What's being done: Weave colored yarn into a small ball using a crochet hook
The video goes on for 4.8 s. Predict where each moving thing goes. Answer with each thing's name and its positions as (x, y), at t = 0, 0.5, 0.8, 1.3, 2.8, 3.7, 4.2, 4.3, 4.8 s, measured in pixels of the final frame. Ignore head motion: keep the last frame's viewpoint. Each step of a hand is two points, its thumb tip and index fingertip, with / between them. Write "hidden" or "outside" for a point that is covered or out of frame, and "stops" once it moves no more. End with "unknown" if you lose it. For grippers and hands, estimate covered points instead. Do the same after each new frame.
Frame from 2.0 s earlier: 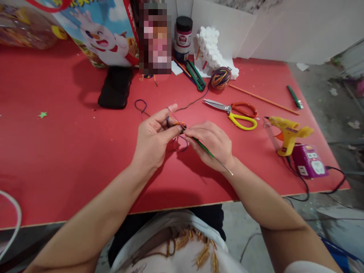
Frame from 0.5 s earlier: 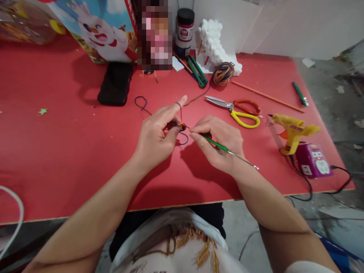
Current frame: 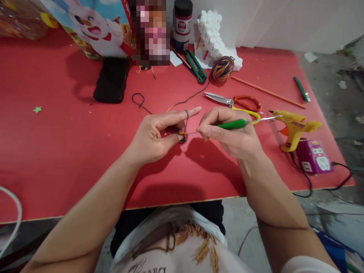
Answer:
green-handled crochet hook: (232, 125) (222, 121) (220, 119) (217, 120) (219, 127) (225, 117) (222, 117) stops
small multicolored crocheted yarn piece: (183, 136) (185, 123) (183, 120) (183, 121) (184, 127) (193, 124) (192, 129) (192, 128) (195, 125)
left hand: (186, 140)/(196, 111) (192, 125)/(184, 93) (196, 129)/(189, 97) (189, 124)/(186, 97) (192, 126)/(185, 98) (190, 127)/(201, 113) (187, 126)/(187, 125) (190, 130)/(187, 124) (191, 130)/(182, 117)
right hand: (200, 126)/(203, 131) (210, 112)/(205, 118) (207, 110)/(203, 115) (203, 112)/(198, 118) (209, 109)/(198, 125) (217, 101)/(207, 116) (211, 101)/(203, 115) (210, 101)/(203, 115) (213, 98)/(205, 113)

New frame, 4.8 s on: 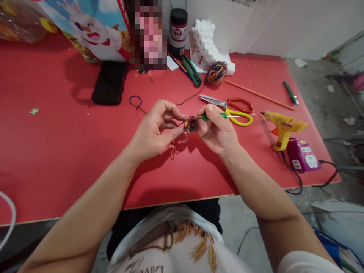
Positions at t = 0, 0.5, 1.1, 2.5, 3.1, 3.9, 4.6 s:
green-handled crochet hook: (216, 116) (215, 117) (211, 119) (212, 133) (209, 132) (211, 132) (210, 123)
small multicolored crocheted yarn piece: (190, 125) (186, 121) (181, 118) (181, 123) (176, 121) (176, 125) (180, 123)
left hand: (187, 130)/(178, 118) (178, 124)/(186, 126) (171, 124)/(190, 118) (181, 124)/(179, 124) (181, 126)/(177, 116) (183, 121)/(180, 114) (185, 124)/(182, 112)
right hand: (206, 100)/(200, 114) (205, 103)/(197, 116) (202, 105)/(193, 115) (189, 128)/(182, 124) (188, 126)/(181, 121) (192, 127)/(183, 124) (195, 116)/(189, 113)

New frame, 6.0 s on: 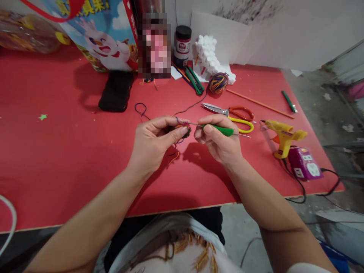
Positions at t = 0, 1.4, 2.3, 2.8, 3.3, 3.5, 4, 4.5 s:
green-handled crochet hook: (219, 130) (224, 129) (222, 131) (221, 133) (223, 131) (222, 131) (224, 132) (228, 133)
right hand: (205, 127)/(202, 122) (208, 123)/(201, 121) (204, 126)/(200, 124) (204, 128)/(201, 124) (207, 126)/(201, 123) (207, 126)/(202, 123) (208, 126)/(203, 126) (212, 127)/(206, 130)

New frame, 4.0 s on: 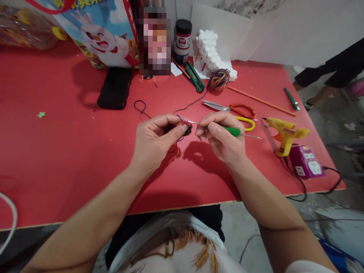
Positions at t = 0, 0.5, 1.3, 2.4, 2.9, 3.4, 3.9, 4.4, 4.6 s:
green-handled crochet hook: (225, 130) (229, 131) (232, 136) (215, 129) (221, 129) (232, 131) (230, 141) stops
small multicolored crocheted yarn piece: (186, 128) (187, 128) (187, 130) (190, 134) (190, 133) (188, 131) stops
right hand: (209, 124)/(203, 124) (212, 124)/(207, 127) (209, 125)/(202, 130) (210, 123)/(207, 129) (212, 125)/(208, 131) (212, 125)/(208, 127) (207, 132)/(200, 132) stops

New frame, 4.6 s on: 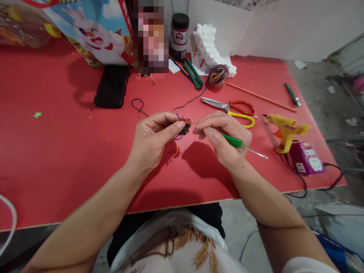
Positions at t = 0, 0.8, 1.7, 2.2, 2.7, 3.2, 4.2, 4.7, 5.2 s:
green-handled crochet hook: (227, 139) (228, 138) (222, 134) (219, 134) (219, 132) (220, 133) (216, 127) (216, 132) (209, 145)
left hand: (188, 124)/(182, 121) (188, 123)/(182, 121) (192, 126)/(184, 119) (191, 124)/(183, 118) (190, 126)/(184, 115) (193, 126)/(185, 111) (188, 122)/(183, 117) (190, 126)/(183, 109) (194, 127)/(187, 109)
right hand: (206, 129)/(196, 130) (206, 128)/(197, 130) (201, 127)/(195, 125) (198, 127)/(192, 122) (200, 128)/(191, 122) (202, 125)/(195, 120) (205, 120)/(193, 118) (202, 123)/(191, 123) (191, 138)/(181, 129)

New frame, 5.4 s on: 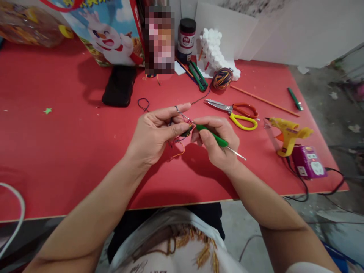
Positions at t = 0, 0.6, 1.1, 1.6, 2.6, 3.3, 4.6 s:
green-handled crochet hook: (213, 136) (229, 136) (235, 137) (239, 134) (219, 124) (217, 126) (216, 141)
small multicolored crocheted yarn piece: (186, 129) (182, 131) (183, 137) (185, 142) (194, 127) (183, 125) (187, 128)
left hand: (195, 125)/(188, 106) (191, 129)/(188, 107) (191, 138)/(194, 119) (193, 143)/(199, 126) (199, 129)/(195, 114) (197, 129)/(191, 107) (201, 133)/(194, 109)
right hand: (200, 133)/(195, 121) (212, 131)/(202, 126) (217, 136)/(209, 133) (226, 132)/(216, 132) (214, 116)/(203, 118) (210, 118)/(201, 119) (202, 131)/(196, 125)

